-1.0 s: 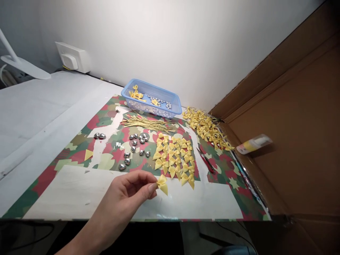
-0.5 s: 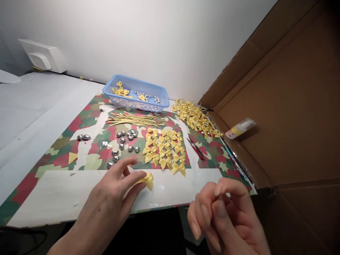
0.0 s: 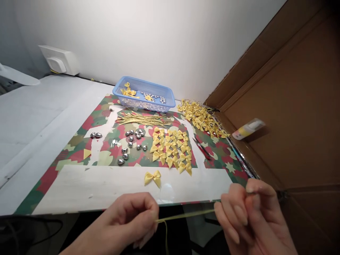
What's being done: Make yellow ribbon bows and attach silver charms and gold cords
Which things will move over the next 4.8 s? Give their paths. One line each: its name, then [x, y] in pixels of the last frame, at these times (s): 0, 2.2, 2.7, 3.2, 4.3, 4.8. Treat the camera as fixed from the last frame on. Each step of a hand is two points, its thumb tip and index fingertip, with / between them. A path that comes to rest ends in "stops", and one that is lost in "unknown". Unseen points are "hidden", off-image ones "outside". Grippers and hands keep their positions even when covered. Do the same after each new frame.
yellow ribbon bow: [153, 178] [153, 178] [153, 178] [153, 177] [160, 190] [156, 180]
needle with yellow thread: [186, 215] [187, 225] [195, 221] hidden hidden [161, 184]
left hand: [165, 210]/[151, 233] [116, 214]/[92, 218] [120, 228]/[101, 226] [149, 173]/[150, 176] [160, 185]/[160, 185] [157, 177]/[156, 180]

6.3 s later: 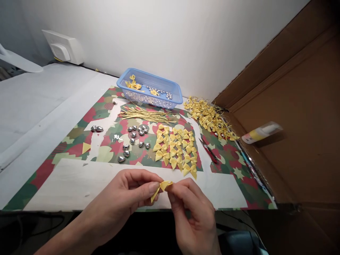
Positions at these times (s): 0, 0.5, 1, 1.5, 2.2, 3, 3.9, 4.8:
yellow ribbon bow: [161, 188] [163, 187] [165, 192] [165, 196] [164, 195] [165, 197] [167, 202] [170, 190]
left hand: [164, 182]/[165, 185] [163, 182]/[164, 187] [163, 188]/[165, 190] [165, 192]/[167, 195] [166, 193]/[166, 196] [166, 195]/[167, 199] [168, 196]/[168, 200] [168, 187]/[167, 191]
right hand: [174, 192]/[163, 195] [175, 195]/[164, 199] [176, 193]/[167, 201] [175, 193]/[161, 194] [175, 194]/[162, 201] [177, 195]/[165, 200] [177, 191]/[176, 182] [209, 204]/[194, 192]

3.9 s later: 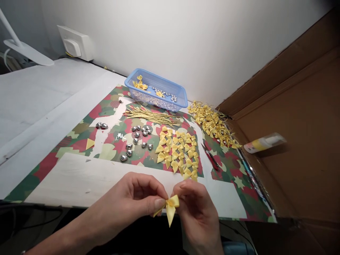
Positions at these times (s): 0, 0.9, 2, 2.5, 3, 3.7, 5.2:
yellow ribbon bow: [169, 206] [172, 193] [174, 190] [171, 190] [167, 195] [155, 189] [153, 184]
silver bell charm: [124, 158] [124, 158] [124, 158] [124, 158] [124, 158] [124, 158] [147, 200]
needle with yellow thread: hidden hidden [163, 200] hidden hidden [163, 180] [153, 195]
left hand: [169, 200]/[169, 204] [169, 191]/[167, 195] [170, 189]/[170, 194] [168, 187]/[168, 191] [162, 193]/[164, 191] [152, 185]/[154, 179] [151, 203]/[150, 197]
right hand: [178, 196]/[178, 186] [211, 212]/[197, 198] [173, 213]/[161, 213] unknown

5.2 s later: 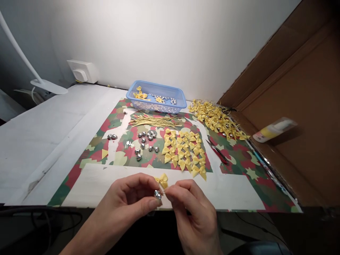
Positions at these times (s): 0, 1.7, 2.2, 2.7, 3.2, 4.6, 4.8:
yellow ribbon bow: [161, 181] [163, 182] [163, 181] [166, 176] [162, 180] [165, 182] [165, 183]
silver bell charm: [158, 195] [160, 184] [158, 191] stops
needle with yellow thread: [163, 192] hidden [186, 181] [169, 193] [169, 184] hidden hidden
left hand: [161, 197]/[160, 193] [156, 183]/[160, 180] [156, 176]/[160, 182] [160, 177]/[162, 179] [156, 181]/[160, 182] [154, 184]/[161, 188] [154, 184]/[160, 187]

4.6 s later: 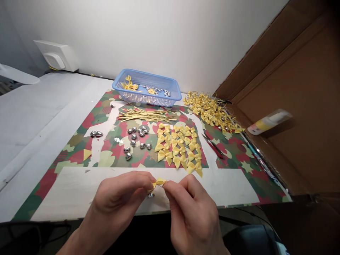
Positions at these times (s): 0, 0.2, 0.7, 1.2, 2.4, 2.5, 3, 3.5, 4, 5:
yellow ribbon bow: [158, 184] [157, 185] [155, 183] [154, 185] [152, 189] [153, 189] [151, 185] [150, 191] [159, 190] [155, 198]
silver bell charm: [151, 194] [151, 194] [150, 194] [150, 194] hidden hidden [144, 199] [150, 204] [154, 196] [157, 205]
needle with yellow thread: hidden hidden hidden hidden hidden hidden [155, 161] [195, 139] [167, 187] hidden
left hand: [145, 186]/[153, 192] [145, 186]/[151, 191] [143, 185]/[150, 191] [144, 185]/[148, 190] [143, 184]/[145, 166] [143, 183]/[145, 164] [149, 181]/[141, 169] [149, 188]/[141, 180] [148, 190]/[152, 198] [157, 203]/[154, 174]
right hand: [176, 191]/[163, 190] [173, 190]/[162, 192] [172, 192]/[158, 185] [171, 189]/[157, 188] [164, 185]/[155, 192] [164, 186]/[154, 193] [163, 125]/[170, 132] [225, 105]/[226, 113] [170, 177]/[169, 184] [162, 184]/[166, 208]

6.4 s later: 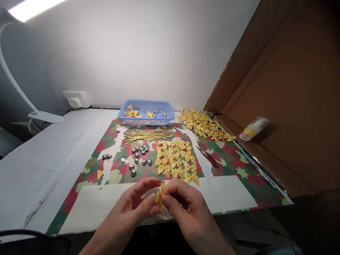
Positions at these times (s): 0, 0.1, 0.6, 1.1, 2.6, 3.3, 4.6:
yellow ribbon bow: [160, 197] [160, 200] [155, 206] [152, 205] [151, 191] [151, 194] [154, 218]
silver bell charm: hidden hidden hidden hidden hidden [149, 198] [151, 211]
needle with yellow thread: hidden hidden hidden hidden [168, 192] [160, 189] [159, 233]
left hand: [157, 191]/[159, 180] [152, 190]/[156, 181] [154, 204]/[156, 181] [152, 203]/[158, 196] [147, 182]/[149, 178] [145, 184]/[146, 181] [136, 233]/[149, 232]
right hand: [163, 192]/[166, 208] [162, 192]/[165, 208] [163, 194]/[160, 207] [166, 195]/[160, 206] [174, 184]/[168, 187] [164, 194]/[159, 184] [176, 223]/[167, 239]

